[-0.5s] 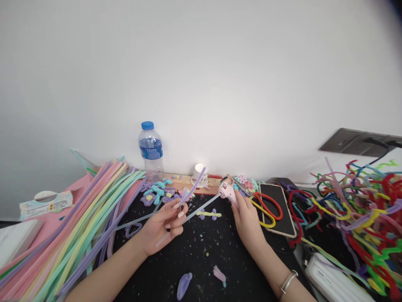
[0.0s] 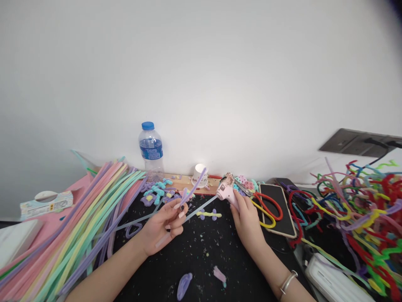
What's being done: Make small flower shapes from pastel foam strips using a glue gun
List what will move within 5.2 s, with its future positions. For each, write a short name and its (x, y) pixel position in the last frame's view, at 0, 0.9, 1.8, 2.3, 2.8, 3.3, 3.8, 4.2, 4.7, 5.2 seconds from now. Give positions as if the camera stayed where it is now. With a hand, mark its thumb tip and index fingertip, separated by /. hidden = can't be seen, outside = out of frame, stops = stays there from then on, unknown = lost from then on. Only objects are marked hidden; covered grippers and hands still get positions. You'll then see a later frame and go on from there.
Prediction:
pink glue gun: (226, 190) (227, 191) (224, 193) (222, 194) (221, 196) (220, 198) (231, 195) (236, 207) (229, 212) (225, 215)
long translucent glue stick: (186, 221) (185, 232) (188, 242) (186, 244) (186, 245) (184, 246) (205, 251) (309, 226) (288, 218) (285, 221)
bent purple fuzzy strip: (192, 190) (200, 206) (213, 220) (210, 215) (207, 213) (203, 204) (192, 187) (194, 192) (197, 199) (200, 201)
left hand: (181, 207)/(182, 208) (187, 216)/(185, 223) (195, 226)/(196, 233) (194, 222)/(196, 228) (191, 223)/(193, 227) (190, 218)/(192, 218) (182, 200)/(182, 204) (184, 203)/(183, 208) (186, 208)/(188, 214) (186, 210)/(189, 220)
right hand: (233, 204)/(232, 190) (231, 207)/(233, 192) (228, 210)/(230, 193) (227, 211)/(229, 194) (225, 212)/(227, 196) (225, 213)/(226, 196) (235, 209)/(239, 191) (228, 212)/(223, 209) (225, 217)/(223, 219) (219, 222)/(220, 228)

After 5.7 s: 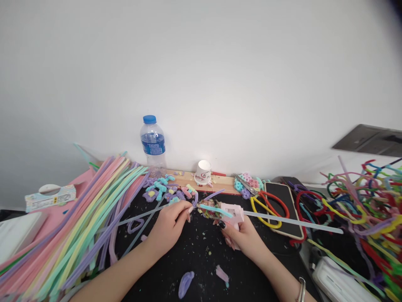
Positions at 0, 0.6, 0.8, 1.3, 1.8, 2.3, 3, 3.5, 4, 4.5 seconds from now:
right hand: (221, 223)/(224, 227) (222, 220)/(225, 227) (222, 219)/(226, 227) (223, 218)/(227, 226) (223, 221)/(226, 227) (222, 222)/(225, 228) (222, 220)/(227, 231) stops

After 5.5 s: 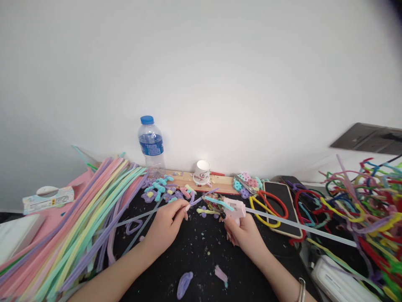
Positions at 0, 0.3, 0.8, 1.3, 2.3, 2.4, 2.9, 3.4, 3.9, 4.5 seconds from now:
pink glue gun: (231, 208) (229, 210) (236, 196) (230, 198) (234, 201) stops
long translucent glue stick: (299, 226) (304, 236) (242, 255) (205, 241) stops
bent purple fuzzy strip: (200, 198) (200, 198) (196, 191) (211, 204) (215, 227) (215, 228) (216, 226) (216, 228) stops
left hand: (186, 207)/(189, 215) (186, 206)/(188, 214) (184, 203)/(185, 209) (192, 212)/(192, 223) (201, 233)/(205, 223) (201, 233)/(205, 224) (198, 229)/(204, 219) (202, 235)/(206, 227) (202, 238)/(206, 233) (203, 240)/(208, 236)
right hand: (223, 215)/(230, 232) (223, 216)/(228, 232) (240, 207)/(239, 194) (234, 211)/(233, 201) (224, 217)/(228, 238) (222, 218)/(227, 240) (225, 216)/(229, 238) (222, 219)/(226, 241) stops

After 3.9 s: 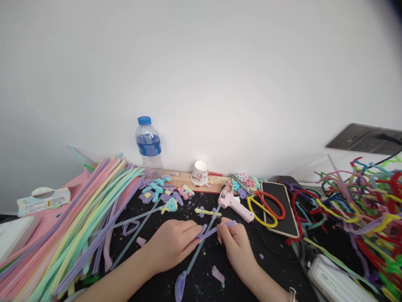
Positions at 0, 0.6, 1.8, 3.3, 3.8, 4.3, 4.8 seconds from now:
left hand: (200, 238)/(203, 233) (200, 240)/(206, 236) (199, 244)/(205, 242) (196, 234)/(205, 228) (197, 232)/(205, 228) (196, 231)/(204, 222) (197, 230)/(207, 224)
right hand: (218, 220)/(223, 243) (217, 221)/(222, 244) (216, 221)/(219, 238) (215, 219)/(211, 229) (213, 218)/(210, 224) (216, 219)/(216, 230) (215, 218)/(217, 230)

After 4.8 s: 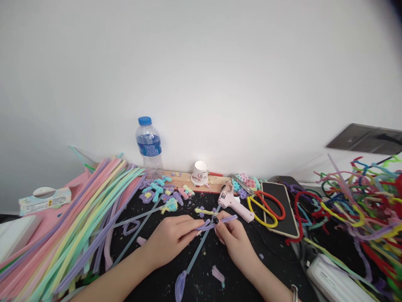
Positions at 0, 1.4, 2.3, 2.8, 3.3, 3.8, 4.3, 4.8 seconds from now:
left hand: (197, 230)/(207, 223) (199, 234)/(210, 228) (199, 236)/(209, 230) (199, 237)/(210, 231) (199, 238)/(210, 232) (199, 238)/(210, 233) stops

